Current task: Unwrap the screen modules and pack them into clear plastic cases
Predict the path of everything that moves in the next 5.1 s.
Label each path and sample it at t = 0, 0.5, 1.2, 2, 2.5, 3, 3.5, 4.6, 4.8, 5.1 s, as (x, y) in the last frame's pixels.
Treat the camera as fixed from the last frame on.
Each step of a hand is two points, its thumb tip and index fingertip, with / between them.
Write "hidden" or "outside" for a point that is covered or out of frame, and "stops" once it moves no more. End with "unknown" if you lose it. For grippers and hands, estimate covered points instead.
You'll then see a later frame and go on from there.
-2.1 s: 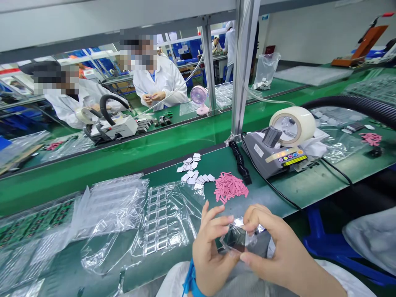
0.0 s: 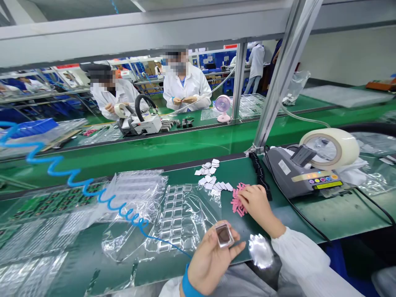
clear plastic case: (224, 236) (244, 251) (255, 257) (220, 245) (239, 241) (259, 246) (256, 238) (265, 239) (269, 240) (269, 244)
small dark screen module: (223, 236) (244, 251) (255, 258) (220, 245) (239, 241) (259, 246) (256, 239) (265, 239) (270, 241) (269, 244)
pink connector strip: (238, 195) (260, 210) (251, 245) (218, 234) (237, 230) (257, 234) (254, 228) (262, 227) (265, 229) (265, 233)
white backing plate: (229, 186) (229, 186) (229, 186) (228, 186) (254, 229) (272, 244) (269, 237) (278, 238) (285, 229) (290, 212)
left hand: (215, 229)/(228, 226) (232, 239)/(250, 243) (254, 248)/(262, 249) (212, 234)/(225, 235) (230, 229)/(246, 234) (251, 235)/(266, 237) (248, 227)/(260, 230) (255, 227)/(274, 229) (258, 229)/(278, 232) (257, 229)/(277, 242)
right hand: (237, 195)/(239, 196) (263, 212)/(261, 218) (264, 239)/(260, 249) (226, 186)/(229, 184) (257, 222)/(246, 216) (264, 231)/(258, 231) (269, 228)/(263, 232) (281, 232)/(266, 230) (287, 221)/(272, 224) (295, 216)/(286, 204)

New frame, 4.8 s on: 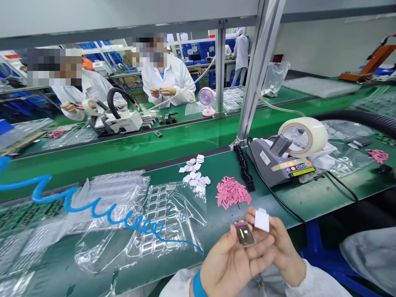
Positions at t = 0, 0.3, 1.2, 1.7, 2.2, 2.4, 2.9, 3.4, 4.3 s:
clear plastic case: (245, 235) (245, 238) (251, 261) (253, 255) (250, 250) (266, 270) (271, 244) (254, 232) (251, 241)
small dark screen module: (245, 236) (245, 238) hidden hidden hidden hidden hidden (259, 231) (252, 242)
pink connector strip: (241, 224) (242, 227) hidden hidden hidden hidden (281, 236) hidden hidden
white backing plate: (262, 220) (265, 204) (254, 263) (255, 257) (253, 250) (272, 270) (278, 243) hidden hidden
left hand: (234, 225)/(254, 225) (234, 225)/(253, 235) (246, 239)/(263, 251) (249, 242)/(264, 249) (248, 236)/(261, 244) (258, 247)/(284, 262) (280, 256)/(276, 242) (257, 228)/(255, 231) (248, 232)/(253, 244)
right hand: (264, 212)/(251, 217) (270, 208)/(262, 197) (266, 290)/(255, 277) (258, 267)/(257, 272) (263, 268)/(256, 267) (294, 274)/(269, 245) (287, 254)/(275, 239) (305, 174)/(298, 176) (263, 237)/(267, 249)

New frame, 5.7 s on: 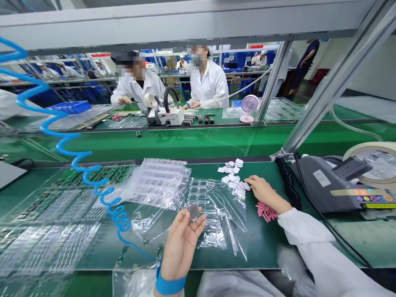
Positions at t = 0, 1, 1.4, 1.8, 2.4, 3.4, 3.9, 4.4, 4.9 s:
clear plastic case: (194, 212) (255, 224) stops
clear plastic case: hidden hidden hidden hidden (274, 224) outside outside outside outside
left hand: (189, 213)/(188, 214) (258, 238)/(255, 217) (197, 253)/(187, 215) (191, 250)/(178, 212) (280, 223)/(273, 216) (393, 223)/outside unknown
right hand: (246, 187)/(245, 181) (260, 206)/(256, 201) (204, 245)/(202, 250) (212, 235)/(208, 242) (295, 215)/(291, 211) outside unknown

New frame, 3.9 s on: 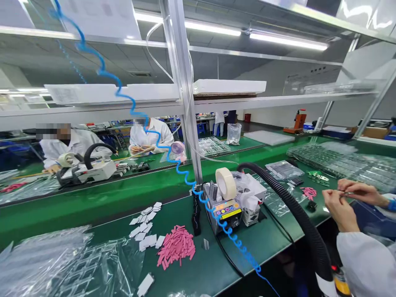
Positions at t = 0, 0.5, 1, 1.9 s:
clear plastic case: (228, 265) (213, 287) outside hidden
small dark screen module: (242, 265) (231, 280) outside outside

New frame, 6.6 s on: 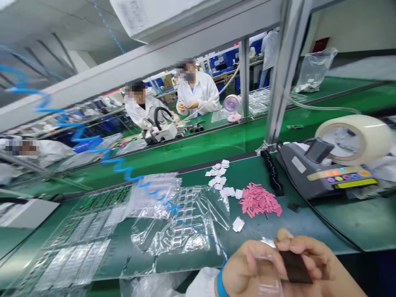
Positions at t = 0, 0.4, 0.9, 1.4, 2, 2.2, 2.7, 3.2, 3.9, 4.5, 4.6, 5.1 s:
clear plastic case: (269, 274) hidden hidden hidden (265, 256) (249, 239) (274, 259) (277, 259) (273, 242) (276, 247) (275, 245) (243, 218)
small dark screen module: (296, 267) (304, 265) (305, 268) (302, 265) (280, 234) (271, 231) (298, 251) (299, 249) (286, 239) (278, 246) (277, 244) (243, 218)
left hand: (253, 256)/(288, 275) outside outside outside (252, 241)/(277, 253) (235, 218)/(260, 233) (257, 233)/(285, 252) (262, 236)/(287, 252) (284, 255)/(270, 231) (280, 256)/(268, 246) (281, 256)/(267, 246) (239, 214)/(241, 210)
right hand: (316, 291)/(285, 248) (308, 255)/(318, 269) (312, 258)/(318, 271) (308, 251)/(314, 266) (314, 268)/(314, 278) (285, 240)/(289, 254) (310, 273)/(293, 232) (298, 260)/(290, 241) (296, 252)/(294, 236) (291, 258)/(297, 250) (289, 254)/(295, 248) (281, 223)/(277, 217)

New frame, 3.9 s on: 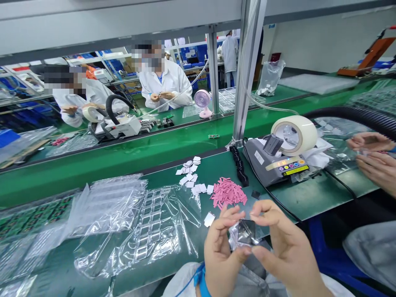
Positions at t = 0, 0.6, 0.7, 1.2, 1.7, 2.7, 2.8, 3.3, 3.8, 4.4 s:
clear plastic case: (238, 236) (240, 240) (240, 239) (212, 217) (210, 224) (245, 256) (243, 258) (211, 248) (196, 232) (206, 223)
small dark screen module: (247, 232) (242, 239) (241, 237) (213, 216) (210, 224) (245, 257) (243, 259) (211, 248) (196, 233) (206, 223)
pink connector strip: hidden hidden hidden hidden hidden (240, 244) (239, 246) (210, 237) (193, 225) (202, 217)
white backing plate: (210, 189) (210, 189) (210, 189) (210, 189) (210, 189) (210, 189) (210, 189) (210, 189) (208, 192) (227, 203)
left hand: (247, 246)/(235, 225) (244, 247)/(234, 241) (245, 247)/(232, 242) (209, 214)/(211, 208) (202, 219)/(214, 212) (242, 250)/(257, 244) (241, 252)/(257, 250) (204, 239)/(220, 235) (188, 230)/(199, 224) (198, 220)/(208, 215)
right hand: (255, 244)/(255, 228) (253, 248)/(257, 240) (251, 244)/(256, 238) (246, 214)/(243, 209) (237, 207)/(236, 213) (251, 236)/(250, 252) (247, 237)/(252, 254) (216, 195)/(213, 198) (206, 189)/(209, 185) (221, 200)/(213, 200)

